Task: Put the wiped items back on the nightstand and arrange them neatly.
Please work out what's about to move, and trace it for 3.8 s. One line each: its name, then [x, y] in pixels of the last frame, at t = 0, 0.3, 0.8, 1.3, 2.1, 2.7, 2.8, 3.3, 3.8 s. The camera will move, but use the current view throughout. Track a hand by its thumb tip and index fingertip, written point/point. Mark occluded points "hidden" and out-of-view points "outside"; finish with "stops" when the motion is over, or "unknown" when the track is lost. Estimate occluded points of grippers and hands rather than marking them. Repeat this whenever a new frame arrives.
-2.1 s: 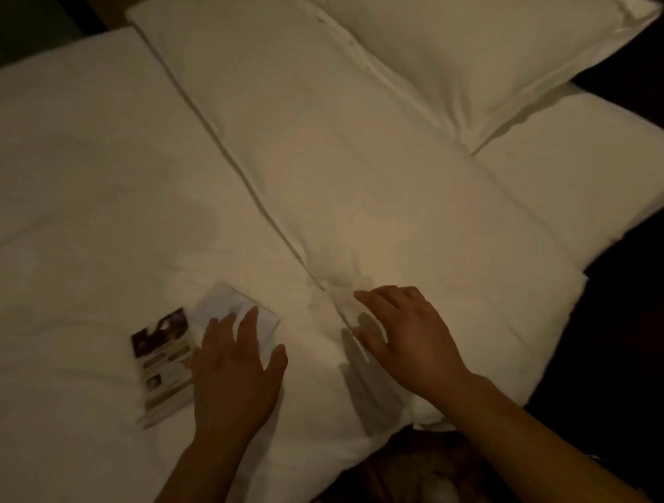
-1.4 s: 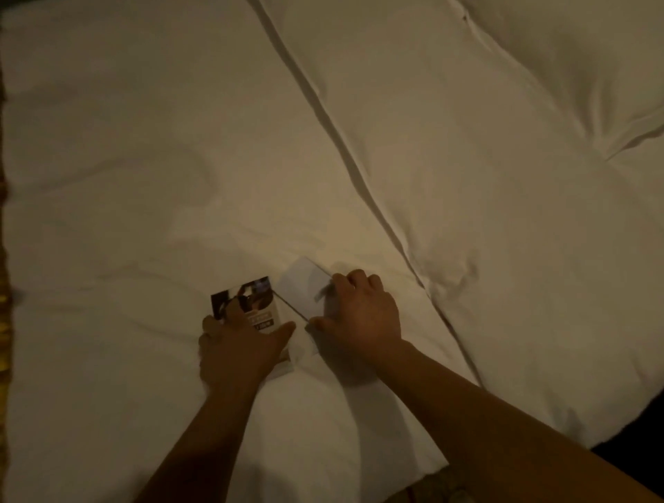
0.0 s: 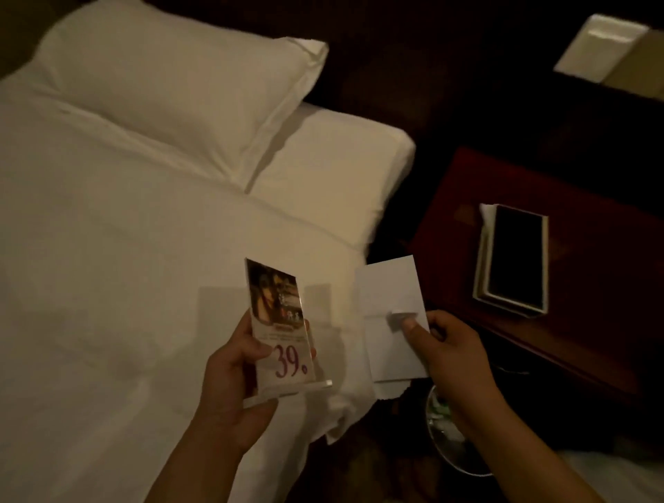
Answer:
acrylic sign stand with "39" advert: [280, 330] [416, 285] [464, 217] [492, 173] [510, 148] [498, 159] stops
white card stand with green leaf: [392, 322] [513, 298] [582, 275] [598, 261] [570, 268] [568, 268] [567, 269] [589, 245] [601, 193]
left hand: [269, 357]/[291, 307] [399, 300]/[416, 266] [452, 229]/[460, 200] [477, 166]/[489, 163] [493, 155]/[500, 147] [479, 168]/[495, 152] [477, 167]/[493, 151] [461, 210]/[463, 198] [470, 208]/[460, 201]
right hand: [405, 319]/[402, 330] [535, 298]/[527, 306] [607, 269]/[593, 280] [620, 258]/[607, 261] [575, 286]/[590, 269] [571, 280]/[584, 257] [577, 276]/[586, 260] [608, 241]/[604, 243] [606, 200]/[601, 194]

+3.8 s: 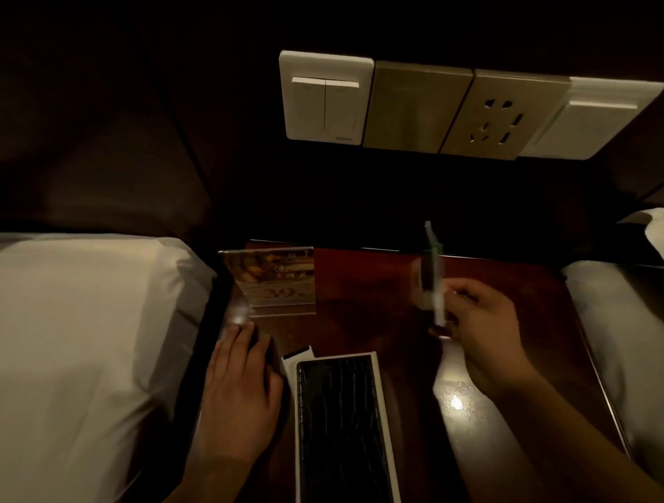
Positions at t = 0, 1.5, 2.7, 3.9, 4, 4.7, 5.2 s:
acrylic sign stand with "39" advert: [275, 281] [275, 281] [275, 281] [284, 267] stops
white card stand with green leaf: [434, 282] [393, 289] [374, 294] [382, 297] [381, 297] [380, 287] [380, 286]
left hand: [268, 369]/[261, 342] [270, 366]/[262, 336] [272, 368]/[263, 340] [261, 282]/[256, 265] [261, 280]/[264, 268] [258, 282]/[262, 270] [257, 281]/[259, 272]
right hand: [441, 297]/[433, 289] [432, 299]/[437, 286] [397, 284]/[392, 246] [416, 320]/[433, 281] [417, 313]/[424, 288] [422, 291]/[426, 280] [423, 289]/[426, 276]

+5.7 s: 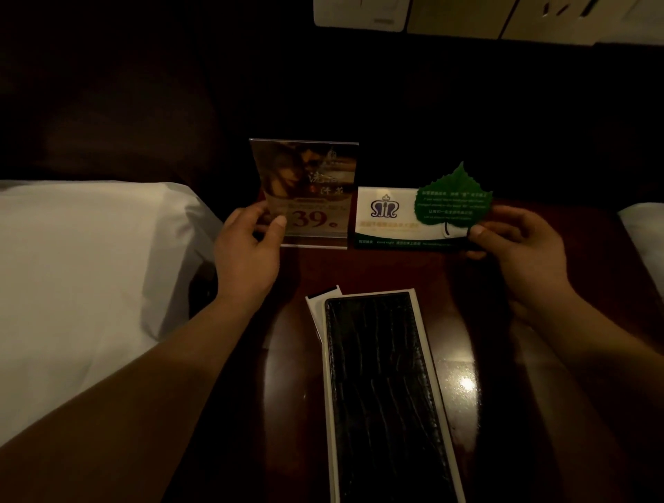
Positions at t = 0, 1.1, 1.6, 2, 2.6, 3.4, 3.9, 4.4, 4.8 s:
black leather hotel folder: [387, 396] [347, 407] [394, 414] [368, 408] [310, 421] [318, 419] [306, 427] [309, 418] [303, 417]
left hand: [278, 216]/[273, 206] [365, 424]/[326, 381] [383, 430]/[401, 397] [340, 407]/[333, 363] [362, 431]/[281, 342] [371, 458]/[279, 338] [295, 469]/[250, 373] [293, 454]/[247, 358] [271, 462]/[249, 375]
right hand: [476, 230]/[487, 211] [376, 430]/[371, 408] [406, 417]/[424, 372] [400, 404]/[400, 366] [342, 453]/[327, 404] [377, 356]/[366, 346] [333, 429]/[335, 386] [331, 445]/[331, 408] [329, 442]/[336, 402]

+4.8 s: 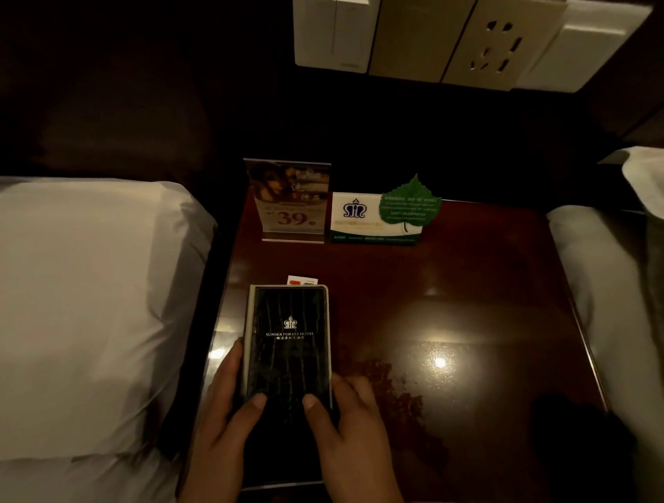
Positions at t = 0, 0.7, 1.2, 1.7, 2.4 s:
right hand: [307, 391]/[313, 364] [322, 298]/[328, 284] [301, 278]/[309, 272] [310, 283]/[311, 286] [330, 358]/[321, 346]

